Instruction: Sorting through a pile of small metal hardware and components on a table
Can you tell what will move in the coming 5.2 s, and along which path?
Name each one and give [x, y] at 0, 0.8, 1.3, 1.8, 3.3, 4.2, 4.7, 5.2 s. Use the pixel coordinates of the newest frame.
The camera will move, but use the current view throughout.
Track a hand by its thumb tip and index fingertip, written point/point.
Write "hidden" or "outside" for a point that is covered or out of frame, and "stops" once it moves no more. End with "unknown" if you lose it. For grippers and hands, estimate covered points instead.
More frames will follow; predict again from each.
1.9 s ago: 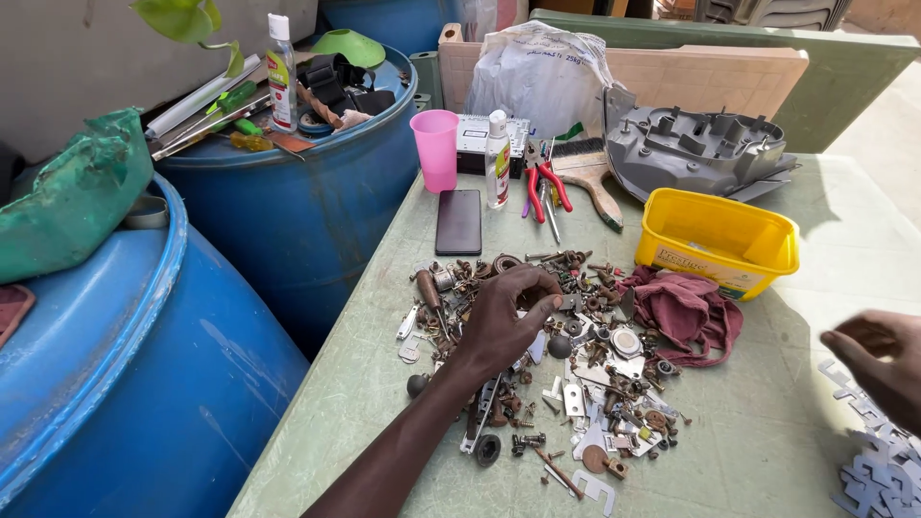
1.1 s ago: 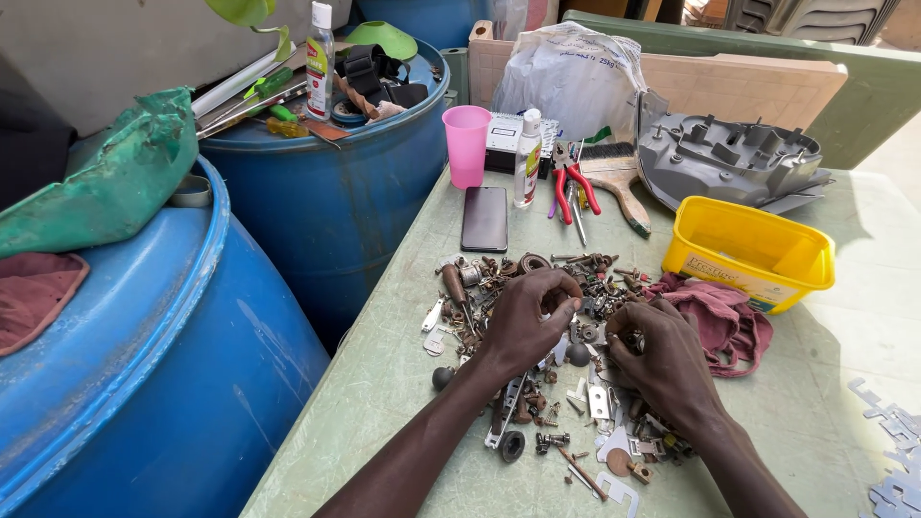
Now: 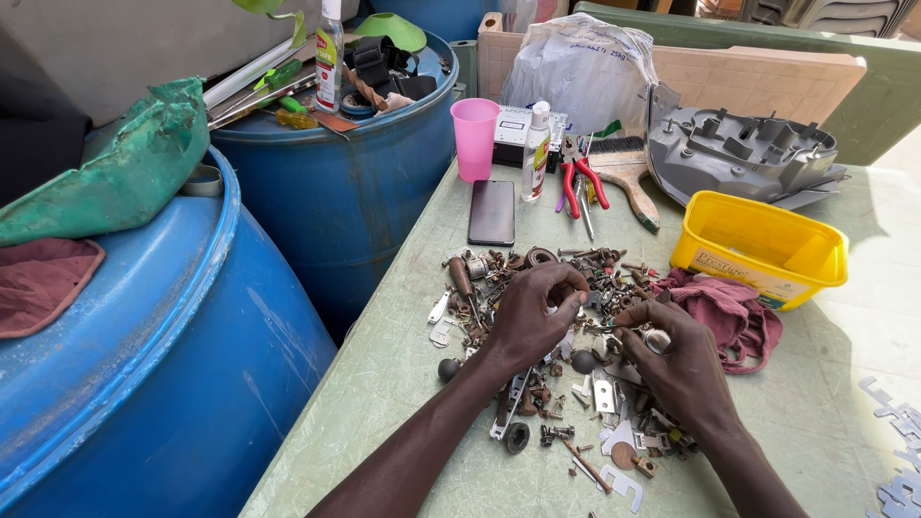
small bunch of notched metal plates: hidden [625, 320] [721, 346] [663, 327] hidden hidden [911, 475] hidden
left hand: [582, 295]/[586, 297] [613, 306]/[625, 301] [562, 282]/[572, 277] [528, 295]/[523, 303] [545, 270]/[551, 274] [566, 296]/[579, 280] [569, 326]/[573, 320] [623, 394]/[623, 379]
right hand: [622, 334]/[615, 327] [635, 314]/[634, 306] [744, 303]/[729, 315] [641, 303]/[630, 304] [577, 296]/[568, 274] outside [908, 425]/[884, 409] [663, 362]/[642, 333]

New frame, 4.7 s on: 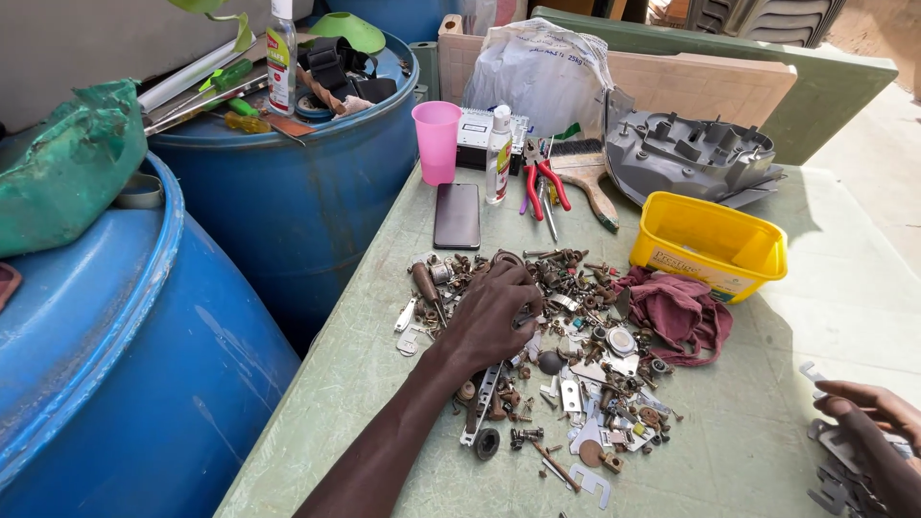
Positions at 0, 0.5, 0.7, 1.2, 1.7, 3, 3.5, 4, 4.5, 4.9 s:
handful of flat metal plates: hidden hidden hidden hidden hidden [575, 347] [610, 308] [658, 327] hidden hidden
left hand: [533, 324]/[537, 318] [586, 389]/[585, 374] [546, 347]/[538, 345] [556, 355]/[551, 347] [512, 297]/[519, 292] [557, 347]/[558, 330] [543, 310]/[548, 306] [612, 441]/[630, 410] [596, 426]/[602, 394] [538, 333]/[549, 335]
right hand: [838, 401]/[817, 388] [621, 356]/[601, 329] [596, 364]/[581, 361] [600, 357]/[588, 352] [549, 366]/[533, 351] [583, 340]/[581, 341] [607, 320]/[613, 332] [656, 293]/[645, 311] [637, 335]/[659, 377] [622, 348]/[630, 365]

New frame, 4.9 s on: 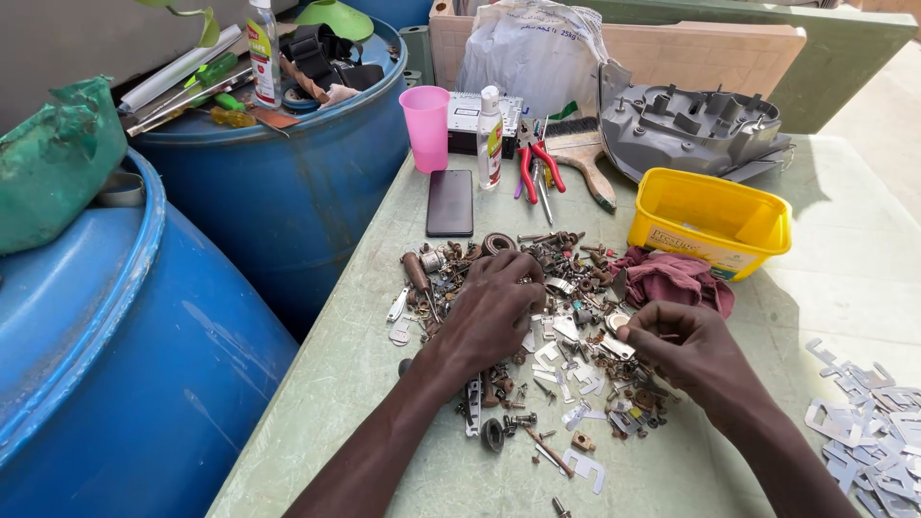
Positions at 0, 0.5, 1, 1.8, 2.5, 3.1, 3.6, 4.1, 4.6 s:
left hand: [531, 318]/[543, 319] [576, 383]/[589, 373] [569, 370]/[571, 362] [573, 376]/[582, 374] [574, 356]/[565, 358] [571, 356]/[558, 350] [573, 351]/[569, 351] [543, 310]/[540, 328] [537, 323]/[546, 330]
right hand: [617, 331]/[625, 347] [604, 360]/[602, 371] [581, 369]/[578, 365] [661, 296]/[660, 317] [608, 329]/[610, 338] [601, 352]/[586, 354] [608, 348]/[591, 348] [589, 357]/[575, 339] [573, 349]/[570, 345]

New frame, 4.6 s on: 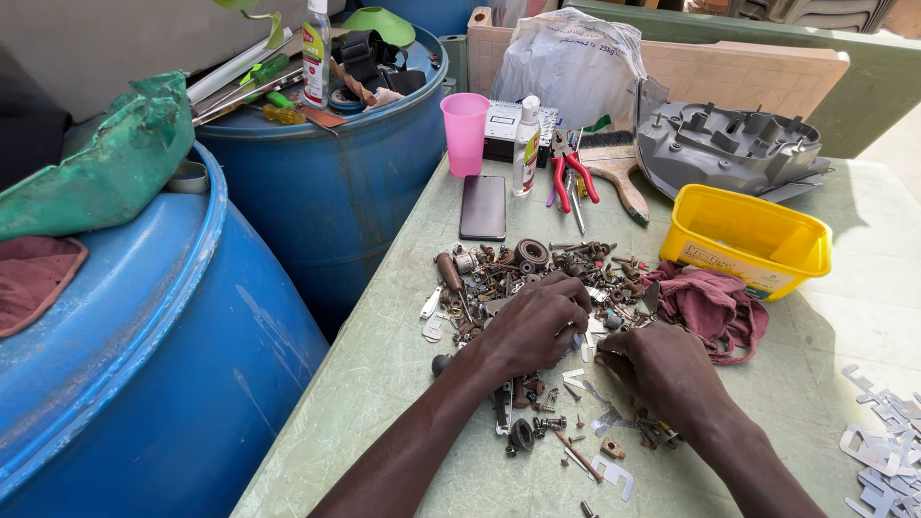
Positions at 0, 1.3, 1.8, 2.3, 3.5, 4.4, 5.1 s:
handful of flat metal plates: hidden hidden hidden [727, 328] [719, 337] [704, 320] [714, 316]
left hand: [572, 329]/[581, 337] [593, 367]/[589, 350] [591, 318]/[600, 305] [593, 342]/[582, 323] [592, 340]/[584, 327] [598, 324]/[597, 321] [590, 341]/[597, 331]
right hand: [605, 358]/[603, 353] [613, 363]/[618, 355] [668, 295]/[657, 317] [716, 284]/[721, 331] [699, 292]/[680, 316] [695, 289]/[686, 318] [707, 286]/[702, 318]

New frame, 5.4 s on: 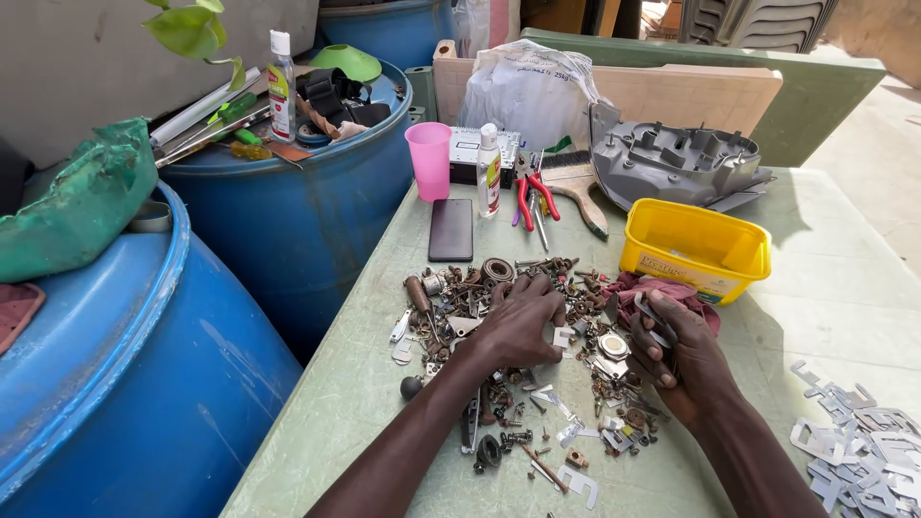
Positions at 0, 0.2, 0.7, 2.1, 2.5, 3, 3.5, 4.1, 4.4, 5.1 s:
handful of flat metal plates: [652, 321] [650, 324] [625, 314] [863, 438] stops
bunch of thin metal shims: hidden hidden hidden hidden hidden [665, 357] [675, 367] [692, 391] hidden hidden
left hand: [555, 353]/[556, 331] [562, 325]/[560, 321] [544, 274]/[556, 275] [542, 375]/[573, 368] [564, 416]/[574, 412] [574, 490]/[573, 469] [567, 427]/[570, 425] [545, 371]/[556, 369] [566, 399]/[565, 382] [545, 357]/[553, 351]
right hand: [650, 294]/[649, 325] [638, 297]/[637, 317] [612, 310]/[613, 311] [698, 429]/[691, 415] [600, 393]/[596, 400] [670, 357]/[653, 347] [684, 356]/[672, 358] [679, 352]/[680, 362] [638, 377]/[652, 394] [569, 422]/[577, 408]

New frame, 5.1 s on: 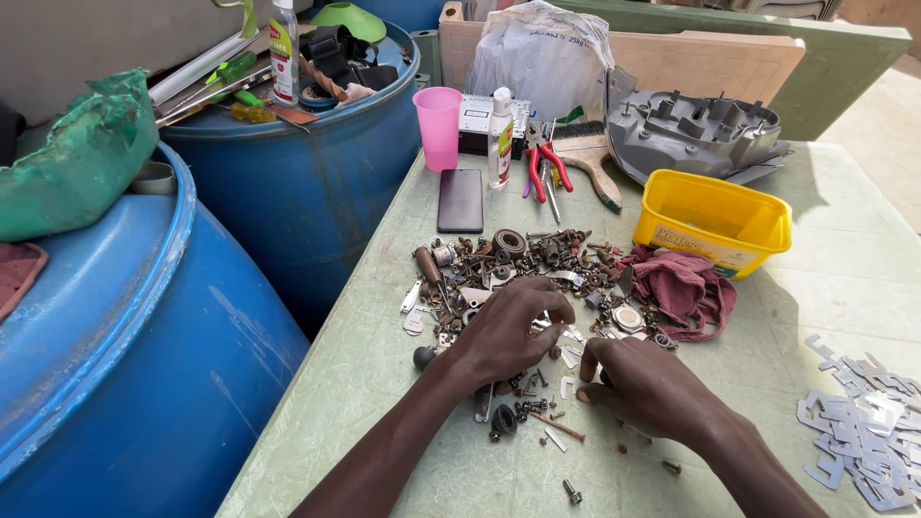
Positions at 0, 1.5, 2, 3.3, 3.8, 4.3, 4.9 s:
bunch of thin metal shims: hidden hidden hidden [662, 288] [606, 319] outside hidden
left hand: [561, 331]/[569, 326] [586, 362]/[598, 345] [586, 363]/[602, 339] [582, 370]/[588, 352] [601, 310]/[598, 312] [568, 283]/[581, 255] [566, 294]/[576, 261]
right hand: [582, 396]/[590, 382] [651, 359]/[618, 355] [636, 357]/[601, 350] [667, 276]/[672, 307] [597, 322]/[594, 329] outside/[916, 332] [836, 344]/[807, 351]

